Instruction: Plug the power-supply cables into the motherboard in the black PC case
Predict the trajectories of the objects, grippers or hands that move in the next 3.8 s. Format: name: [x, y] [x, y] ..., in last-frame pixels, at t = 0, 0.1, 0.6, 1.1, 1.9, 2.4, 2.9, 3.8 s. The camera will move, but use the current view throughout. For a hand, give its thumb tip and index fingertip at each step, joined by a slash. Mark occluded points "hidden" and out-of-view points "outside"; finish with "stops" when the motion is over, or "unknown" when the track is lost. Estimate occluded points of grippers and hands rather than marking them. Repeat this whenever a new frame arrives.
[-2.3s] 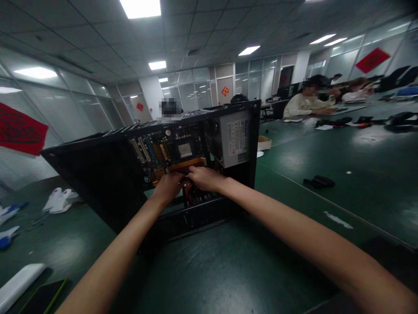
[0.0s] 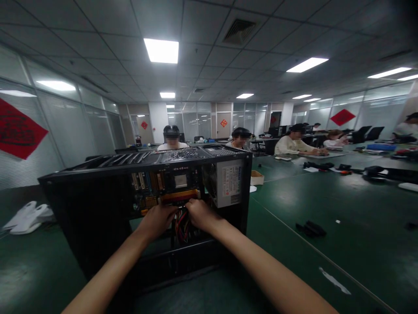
black PC case: [157, 214] [157, 214] [157, 214] [157, 214] [157, 214] [157, 214] [157, 214] [157, 225]
multicolored power-supply cable bundle: [182, 225] [182, 225] [181, 230] [180, 230] [181, 232] [182, 229] [184, 230] [180, 251]
left hand: [173, 213]/[178, 213] [174, 213]/[178, 215] [175, 212]/[178, 214] [176, 212]/[178, 214] [176, 211]/[178, 212] [176, 212]/[178, 213] [175, 211]/[179, 212] [164, 237]/[160, 250]
right hand: [192, 212]/[187, 212] [192, 211]/[188, 211] [194, 211]/[190, 210] [193, 209]/[189, 210] [191, 209]/[190, 210] [191, 208]/[190, 210] [191, 208]/[189, 210] [208, 240]/[216, 236]

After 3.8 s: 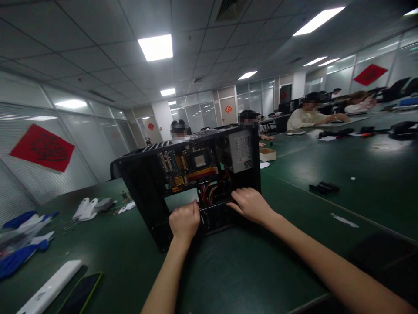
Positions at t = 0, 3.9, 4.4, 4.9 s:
black PC case: [191, 181] [200, 173] [193, 179] [194, 179]
right hand: [229, 202]/[235, 199] [232, 192]/[236, 191] [228, 195]/[235, 192] [228, 196]/[235, 193]

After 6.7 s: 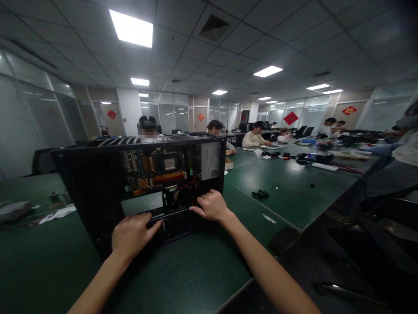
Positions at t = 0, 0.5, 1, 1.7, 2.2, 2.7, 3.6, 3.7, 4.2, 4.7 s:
multicolored power-supply cable bundle: [182, 193] [174, 198] [172, 195] [168, 190] [174, 183] [182, 172] [168, 181] [169, 181] [170, 195] [171, 200]
left hand: [160, 218]/[148, 220] [158, 219]/[148, 221] [158, 220]/[147, 221] [165, 183]/[159, 169] [174, 170]/[168, 171] [172, 186]/[168, 163] [159, 176]/[166, 164] [158, 174]/[165, 164] [165, 184]/[171, 180] [164, 193]/[168, 192]
right hand: [189, 206]/[199, 205] [176, 214]/[175, 211] unknown

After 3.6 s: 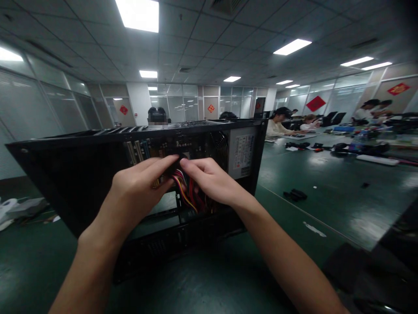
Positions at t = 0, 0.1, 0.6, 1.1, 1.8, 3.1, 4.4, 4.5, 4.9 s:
multicolored power-supply cable bundle: [185, 187] [186, 185] [184, 197] [184, 202] [185, 203] [185, 199] stops
left hand: [171, 176]/[180, 160] [169, 173]/[178, 160] [178, 183]/[185, 178] [178, 193]/[181, 191] [179, 193]/[184, 193] [179, 192]/[179, 192] [181, 190]/[182, 188] stops
right hand: [175, 161]/[183, 186] [186, 154]/[184, 177] [198, 180]/[191, 180] [193, 189]/[192, 187] [191, 194]/[190, 192] [192, 188]/[190, 187] [194, 187]/[190, 185] stops

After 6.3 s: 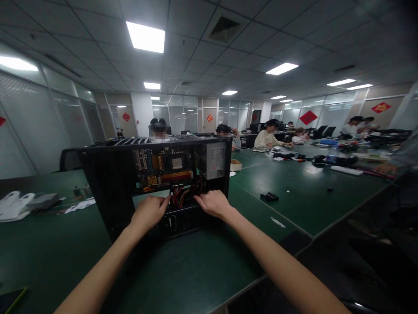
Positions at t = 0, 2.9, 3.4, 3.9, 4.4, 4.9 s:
black PC case: [162, 185] hidden [173, 179] [178, 174] [177, 178] [176, 181]

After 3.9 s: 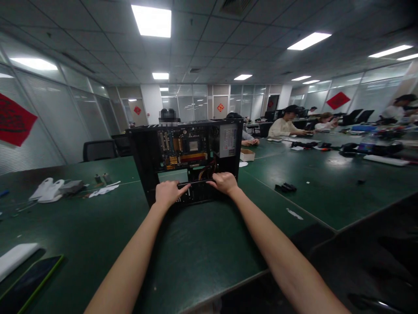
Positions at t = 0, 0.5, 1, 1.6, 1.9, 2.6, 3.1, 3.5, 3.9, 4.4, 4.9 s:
left hand: [190, 185]/[177, 187] [188, 187]/[174, 191] [185, 190]/[174, 192] [177, 195]/[177, 189] [176, 196]/[178, 189] [177, 198]/[183, 188] [177, 198]/[183, 188] [177, 196]/[182, 189] [181, 195]/[183, 190] [185, 195]/[186, 191] [185, 197]/[185, 191]
right hand: [207, 180]/[215, 179] [205, 185]/[215, 183] [205, 185]/[215, 184] [205, 185]/[212, 183] [207, 185]/[213, 183] [207, 185]/[213, 183] [207, 185]/[213, 184] [207, 185]/[216, 185] [207, 185]/[219, 186] [200, 185]/[208, 186] [186, 189]/[189, 190]

